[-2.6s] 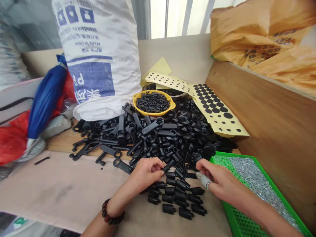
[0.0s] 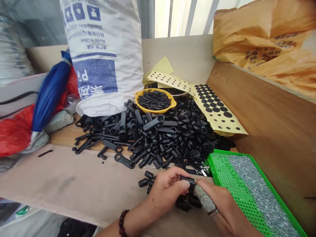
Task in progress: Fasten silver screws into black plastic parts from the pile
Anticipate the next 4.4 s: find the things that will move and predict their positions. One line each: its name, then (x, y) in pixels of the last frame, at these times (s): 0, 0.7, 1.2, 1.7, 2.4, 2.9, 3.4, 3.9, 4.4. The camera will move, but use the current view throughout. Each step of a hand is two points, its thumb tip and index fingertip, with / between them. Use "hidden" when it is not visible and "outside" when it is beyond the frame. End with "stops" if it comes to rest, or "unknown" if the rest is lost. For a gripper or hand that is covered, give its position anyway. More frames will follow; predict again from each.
green perforated tray of silver screws: (249, 190) (249, 190) (249, 190) (249, 190) (249, 190) (249, 190) (249, 190) (249, 190) (244, 185)
black plastic cylindrical socket: (188, 182) (190, 185) (188, 186) (195, 173) hidden hidden hidden hidden hidden
left hand: (191, 182)/(191, 180) (192, 181)/(189, 182) (188, 186)/(193, 186) (189, 177)/(192, 166) (144, 197)/(153, 188) unknown
right hand: (199, 195)/(196, 202) (201, 200)/(192, 201) (200, 195)/(198, 205) (208, 179)/(203, 187) (211, 177)/(196, 176) (199, 166)/(190, 167) (196, 165)/(190, 166) (198, 158)/(189, 160) (223, 172)/(218, 172)

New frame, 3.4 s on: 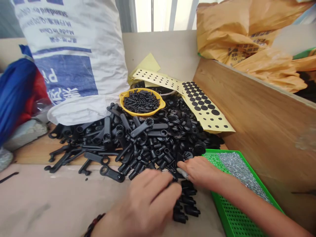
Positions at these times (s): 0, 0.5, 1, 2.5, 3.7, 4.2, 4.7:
green perforated tray of silver screws: (238, 181) (238, 181) (236, 183) (239, 183) (245, 183) stops
black round plastic disc: hidden hidden (200, 151) (199, 150) (202, 155) (203, 160) (206, 159)
left hand: (164, 201)/(170, 199) (184, 164)/(176, 166) (191, 172)/(190, 172) (194, 170)/(196, 172) (197, 170)/(197, 171) (192, 171)/(189, 171) (195, 169)/(191, 169)
right hand: (190, 170)/(184, 171) (192, 163)/(183, 166) (218, 176)/(213, 178) (229, 199)/(212, 194) (225, 194)/(216, 198) (226, 196)/(216, 197) (230, 199)/(214, 195)

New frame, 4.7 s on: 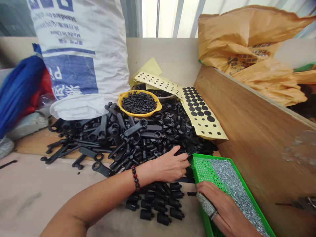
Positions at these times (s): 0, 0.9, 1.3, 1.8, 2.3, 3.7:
left hand: (184, 172)/(180, 173) (189, 174)/(185, 176) (188, 183)/(186, 179) (192, 193)/(193, 181) (192, 195)/(195, 181) (187, 181)/(182, 170)
right hand: (214, 206)/(198, 200) (210, 202)/(200, 202) (214, 201)/(200, 198) (219, 204)/(200, 198) (218, 202)/(204, 202) (215, 213)/(196, 198)

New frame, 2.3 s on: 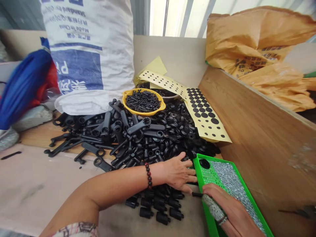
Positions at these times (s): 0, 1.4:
thin black ribbed rod tool: (197, 194) (191, 191)
left hand: (192, 195)/(195, 182) (187, 181)/(182, 170)
right hand: (219, 204)/(204, 203) (214, 214)/(196, 198)

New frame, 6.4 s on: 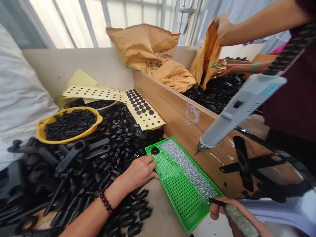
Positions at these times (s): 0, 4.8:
left hand: (160, 174)/(153, 171) (93, 225)/(96, 226)

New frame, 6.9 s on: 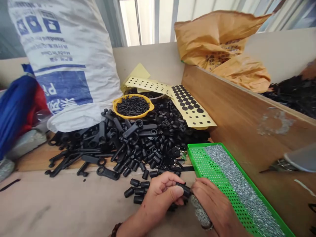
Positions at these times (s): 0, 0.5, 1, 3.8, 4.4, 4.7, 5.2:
thin black ribbed rod tool: hidden hidden hidden (184, 171) (182, 170) (177, 170) hidden
black plastic cylindrical socket: hidden hidden hidden hidden hidden (147, 172) (155, 168)
left hand: (186, 187)/(184, 187) (185, 193)/(185, 192) (184, 195)/(185, 194) (130, 204)/(139, 196) (144, 173)/(145, 176) (144, 175)/(144, 173) (152, 176)/(160, 165)
right hand: (202, 209)/(191, 205) (199, 221)/(192, 218) (193, 214)/(182, 209) (201, 178)/(186, 171) (197, 174)/(187, 170) (195, 181)/(182, 174) (177, 187)/(162, 185)

